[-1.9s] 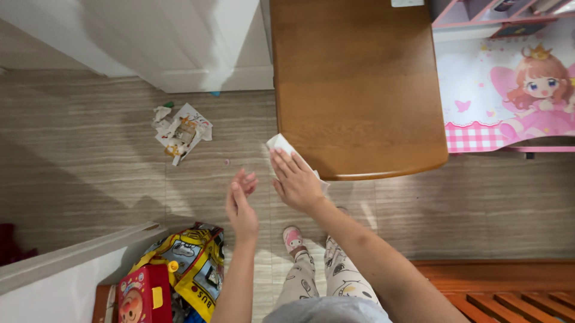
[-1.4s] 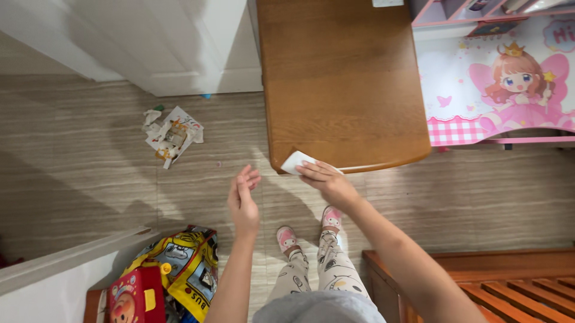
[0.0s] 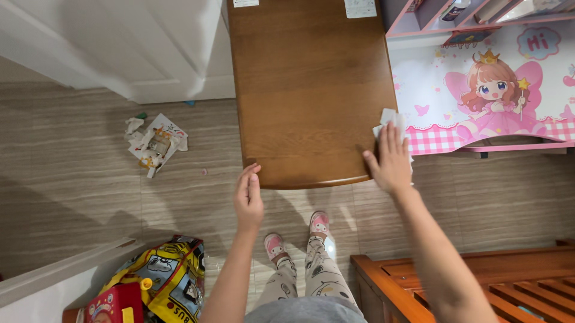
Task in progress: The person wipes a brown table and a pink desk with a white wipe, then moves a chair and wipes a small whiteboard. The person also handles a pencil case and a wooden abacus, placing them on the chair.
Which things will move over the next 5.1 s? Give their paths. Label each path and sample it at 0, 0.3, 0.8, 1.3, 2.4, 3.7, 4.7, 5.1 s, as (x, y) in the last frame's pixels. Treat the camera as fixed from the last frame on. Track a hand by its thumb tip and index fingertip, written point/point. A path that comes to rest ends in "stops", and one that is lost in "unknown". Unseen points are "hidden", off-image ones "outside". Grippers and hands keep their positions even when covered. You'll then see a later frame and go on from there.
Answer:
white wipe: (390, 128) (332, 152) (249, 165) (283, 175) (393, 107) outside (358, 76) (365, 121)
left hand: (252, 176)/(259, 168) (241, 179)/(249, 169) (201, 199)/(210, 185) (233, 179)/(240, 167) (319, 117)/(321, 111) (333, 85)/(325, 77) (333, 87)/(325, 77) (326, 120)/(322, 109)
right hand: (365, 151)/(386, 125) (308, 176)/(326, 145) (230, 202)/(238, 168) (280, 211)/(273, 178) (380, 131)/(395, 103) (348, 13)/outside (347, 109)/(348, 75) (349, 153)/(353, 119)

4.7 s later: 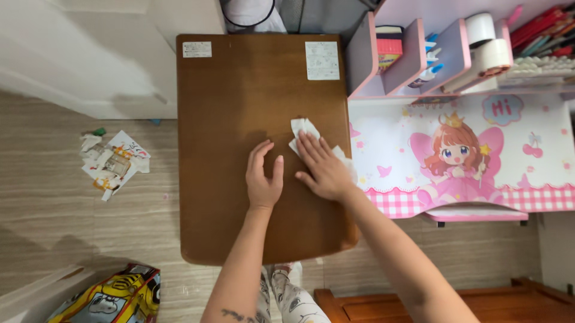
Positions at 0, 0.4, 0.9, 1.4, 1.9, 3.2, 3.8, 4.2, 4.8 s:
white wipe: (311, 141) (313, 193) (316, 202) (314, 206) (310, 166) (291, 46) (274, 123) (271, 183) (276, 195)
left hand: (279, 156)/(272, 144) (268, 194)/(264, 181) (254, 218)/(253, 205) (252, 218)/(253, 207) (240, 191)/(244, 181) (218, 136)/(220, 129) (206, 170)/(210, 162) (211, 196)/(215, 187) (206, 207)/(209, 197)
right hand: (297, 174)/(300, 138) (294, 226)/(301, 189) (313, 216)/(308, 197) (317, 224)/(306, 202) (299, 186)/(303, 158) (265, 69)/(281, 37) (256, 163)/(261, 122) (254, 223)/(259, 184) (238, 209)/(269, 187)

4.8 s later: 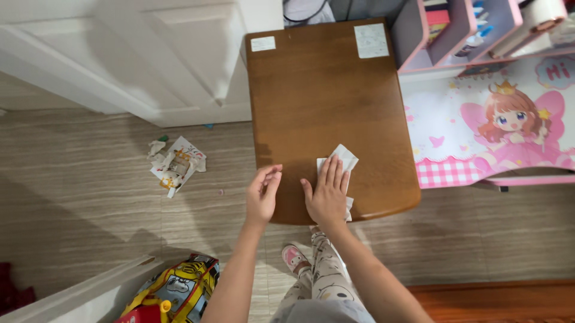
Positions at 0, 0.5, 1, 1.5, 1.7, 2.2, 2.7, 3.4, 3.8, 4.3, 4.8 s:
white wipe: (338, 165) (327, 127) (316, 70) (304, 33) (300, 37) (262, 44) (267, 46) (277, 105) (279, 140) (283, 189) (293, 201)
left hand: (277, 175)/(279, 167) (271, 143)/(270, 136) (276, 117)/(266, 104) (276, 117)/(266, 104) (276, 116)/(266, 103) (269, 117)/(263, 102) (271, 118)/(260, 103) (240, 144)/(227, 132) (230, 176)/(215, 161) (225, 218)/(210, 203) (252, 235)/(239, 220)
right hand: (303, 180)/(330, 158) (296, 139)/(321, 121) (286, 82)/(309, 66) (277, 54)/(295, 30) (275, 55)/(293, 32) (244, 73)/(253, 48) (242, 67)/(256, 69) (243, 125)/(253, 126) (249, 164)/(252, 160) (260, 213)/(257, 203) (289, 234)/(279, 207)

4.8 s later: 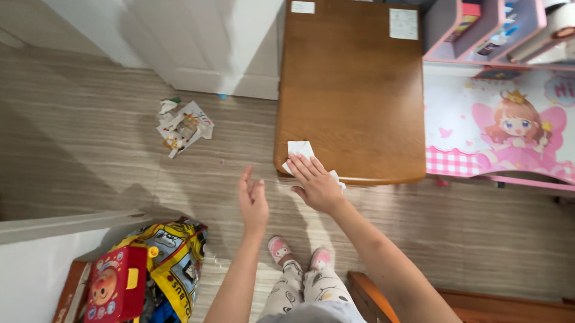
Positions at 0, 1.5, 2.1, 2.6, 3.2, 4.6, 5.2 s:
white wipe: (304, 158) (451, 263) (490, 271) (492, 232) (490, 208) (495, 211) (518, 286)
pink princess chair: (530, 183) (530, 183) (530, 183) (530, 183) (530, 183) (491, 204) (485, 237)
left hand: (260, 183)/(249, 169) (376, 240)/(364, 216) (453, 236)/(441, 210) (486, 167)/(481, 155) (475, 145)/(475, 141) (475, 177)/(474, 171) (498, 200)/(498, 195)
right hand: (294, 188)/(290, 161) (467, 263)/(485, 233) (501, 280)/(521, 246) (500, 244)/(520, 222) (497, 216)/(508, 214) (509, 201)/(514, 202) (525, 273)/(535, 271)

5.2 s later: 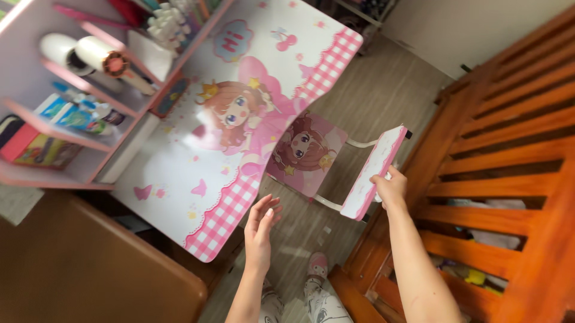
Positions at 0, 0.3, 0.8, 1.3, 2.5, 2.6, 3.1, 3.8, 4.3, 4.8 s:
white wipe: (381, 193) (427, 184) (445, 162) (340, 148) (299, 173) (297, 174) (297, 176) (292, 148) (299, 157) (310, 161)
pink princess chair: (337, 163) (354, 171) (355, 165) stops
pink plastic carrying case: hidden hidden hidden hidden hidden hidden hidden hidden (301, 126) (301, 146)
left hand: (269, 212)/(270, 196) (294, 209)/(296, 194) (300, 199)/(301, 187) (305, 187)/(307, 177) (291, 183)/(292, 175) (293, 183)/(292, 175) (287, 186)/(287, 181) (283, 188)/(283, 182) (275, 187)/(278, 180) (266, 175)/(264, 165)
right hand: (372, 179)/(375, 166) (407, 191)/(416, 175) (415, 174)/(433, 162) (337, 169)/(338, 153) (302, 171)/(299, 166) (299, 171)/(297, 168) (293, 166)/(295, 157) (286, 131)/(282, 132) (296, 131)/(292, 139) (312, 134)/(313, 149)

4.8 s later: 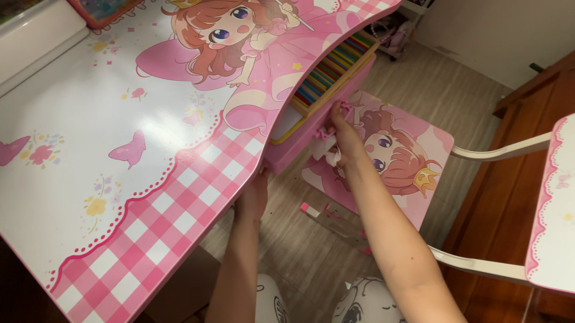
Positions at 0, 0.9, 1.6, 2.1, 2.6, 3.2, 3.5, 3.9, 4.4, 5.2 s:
white wipe: (327, 151) (379, 177) (411, 205) (440, 195) (430, 153) (293, 166) (272, 168) (259, 170) (241, 189) (248, 197)
pink plastic carrying case: (314, 126) (345, 151) (359, 145) (365, 143) (370, 145) stops
red Elmo pencil case: hidden (298, 134) (341, 149) (356, 152) stops
wooden abacus tray with colored sticks: (331, 72) (369, 85) (413, 115) (422, 111) stops
small yellow-framed whiteboard: (287, 124) (341, 157) (373, 93) (380, 89) stops
left hand: (246, 159)/(247, 144) (268, 147)/(264, 134) (317, 149)/(306, 134) (333, 154)/(301, 140) (335, 157)/(304, 149) (251, 163)/(287, 154) (255, 161)/(261, 166) (241, 165)/(248, 163) (228, 170)/(233, 169) (228, 184)/(232, 181)
right hand: (337, 103)/(334, 129) (393, 133)/(387, 152) (429, 166)/(416, 180) (437, 164)/(448, 153) (418, 151)/(419, 141) (296, 180)/(292, 154) (272, 181)/(271, 161) (259, 183)/(256, 166) (238, 172)/(230, 156) (225, 146)/(225, 137)

